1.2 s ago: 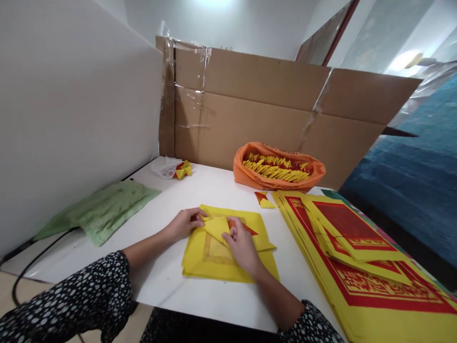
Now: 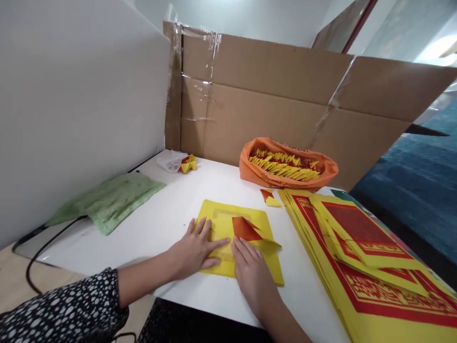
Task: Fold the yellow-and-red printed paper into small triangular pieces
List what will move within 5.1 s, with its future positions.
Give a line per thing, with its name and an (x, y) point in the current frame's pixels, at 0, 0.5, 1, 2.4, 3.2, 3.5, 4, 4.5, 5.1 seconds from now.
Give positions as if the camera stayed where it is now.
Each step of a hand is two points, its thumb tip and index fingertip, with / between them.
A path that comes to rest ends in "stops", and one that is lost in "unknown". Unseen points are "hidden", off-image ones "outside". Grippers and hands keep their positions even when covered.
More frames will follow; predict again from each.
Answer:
left hand: (219, 260)/(227, 239) (232, 242)/(235, 238) (227, 241)/(236, 236) (230, 221)/(235, 221) (227, 229)/(233, 218) (240, 223)/(241, 220) (235, 222)/(234, 228) (234, 250)/(243, 232) (235, 249)/(244, 228)
right hand: (239, 258)/(227, 244) (254, 229)/(254, 218) (250, 246)/(240, 241) (250, 238)/(241, 225) (233, 263)/(232, 230) (233, 264)/(232, 231) (251, 253)/(239, 237) (245, 269)/(234, 250) (244, 242)/(243, 246)

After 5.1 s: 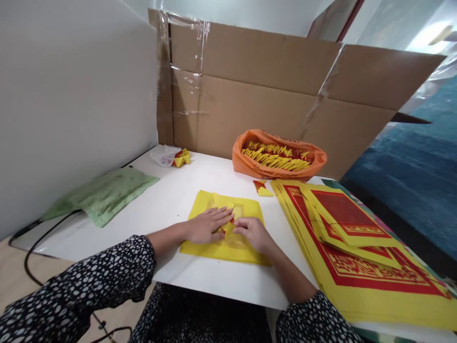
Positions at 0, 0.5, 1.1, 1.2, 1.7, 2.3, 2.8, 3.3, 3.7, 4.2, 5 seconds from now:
yellow-and-red paper sheet: (229, 223) (228, 220) (229, 215) (230, 214) (229, 214) (230, 219) (223, 214) (224, 194) (224, 227) (225, 227) (226, 220)
left hand: (226, 236)/(234, 217) (225, 215)/(226, 217) (224, 213)/(220, 217) (223, 213)/(219, 217) (224, 215)/(220, 219) (218, 216)/(225, 207) (217, 218)/(214, 192) (221, 203)/(219, 182) (216, 231)/(232, 229) (220, 234)/(233, 223) (224, 220)/(218, 221)
right hand: (234, 230)/(234, 234) (231, 225)/(230, 225) (218, 255)/(220, 229) (218, 255)/(220, 228) (217, 255)/(220, 231) (230, 223)/(238, 203) (221, 209)/(225, 192) (228, 195)/(227, 187) (238, 241)/(225, 235) (234, 245)/(221, 242) (215, 254)/(219, 232)

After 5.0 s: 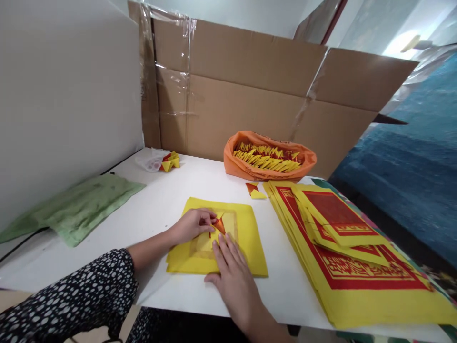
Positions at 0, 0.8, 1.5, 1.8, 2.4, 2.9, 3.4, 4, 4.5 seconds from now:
yellow-and-red paper sheet: (218, 230) (219, 228) (217, 227) (217, 224) (219, 215) (219, 208) (221, 205) (219, 215) (220, 211)
left hand: (216, 230)/(209, 231) (215, 228)/(208, 230) (210, 228)/(212, 220) (210, 228)/(220, 210) (215, 202)/(219, 210) (221, 213)/(223, 214) (215, 209)/(222, 207) (213, 200)/(216, 210) (217, 204)/(218, 207)
right hand: (208, 268)/(211, 243) (205, 274)/(212, 241) (201, 279)/(208, 244) (202, 280)/(208, 245) (223, 221)/(227, 229) (221, 217)/(222, 223) (224, 207)/(229, 203) (215, 225)/(220, 222) (221, 217)/(226, 225)

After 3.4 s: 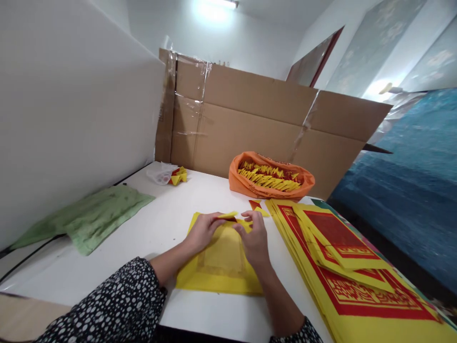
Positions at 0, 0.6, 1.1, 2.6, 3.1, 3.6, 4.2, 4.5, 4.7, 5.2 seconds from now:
yellow-and-red paper sheet: (230, 219) (227, 228) (228, 225) (261, 207) stops
yellow-and-red paper sheet: (221, 252) (221, 252) (221, 252) (224, 245) (224, 245) (226, 246) (227, 260) stops
left hand: (226, 222)/(232, 220) (224, 213)/(226, 223) (229, 217)/(228, 221) (235, 287)/(238, 272) (235, 291)/(238, 276) (237, 294)/(236, 279) (226, 268)/(237, 255) (230, 268)/(235, 248) stops
right hand: (235, 220)/(239, 217) (225, 238)/(229, 235) (231, 230)/(236, 238) (262, 297)/(253, 265) (265, 295)/(256, 278) (269, 273)/(266, 278) (256, 246)/(260, 252) (254, 240)/(257, 246) stops

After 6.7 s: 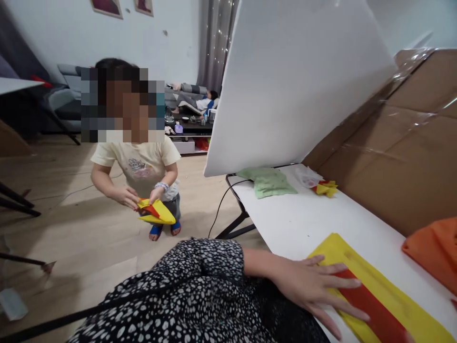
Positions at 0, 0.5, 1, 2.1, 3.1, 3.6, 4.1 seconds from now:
yellow-and-red paper sheet: (371, 307) (363, 297) stops
partly folded yellow-and-red paper: (156, 212) (156, 212) (163, 210) (302, 200) (328, 211) (286, 210) (270, 203)
left hand: (338, 331)/(366, 312) (147, 189)/(163, 178) (155, 199)/(164, 193) (282, 200)/(286, 201) (292, 215)/(301, 198) (261, 195)/(265, 197) (257, 193)/(261, 195)

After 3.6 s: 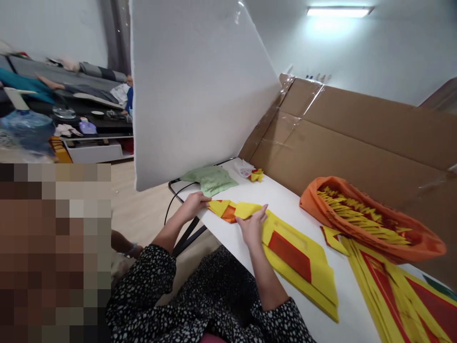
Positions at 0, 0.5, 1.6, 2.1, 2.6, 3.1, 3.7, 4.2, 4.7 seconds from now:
partly folded yellow-and-red paper: (233, 212) (219, 209) (216, 215) (228, 219) (230, 216) (232, 200) (227, 208) (224, 214) (224, 213)
left hand: (210, 203)/(213, 204) (205, 202)/(210, 203) (216, 228)/(216, 217) (227, 233)/(228, 214) (220, 217)/(224, 216) (214, 200)/(222, 198) (216, 196)/(219, 196) (222, 218)/(228, 211) (222, 220)/(228, 212)

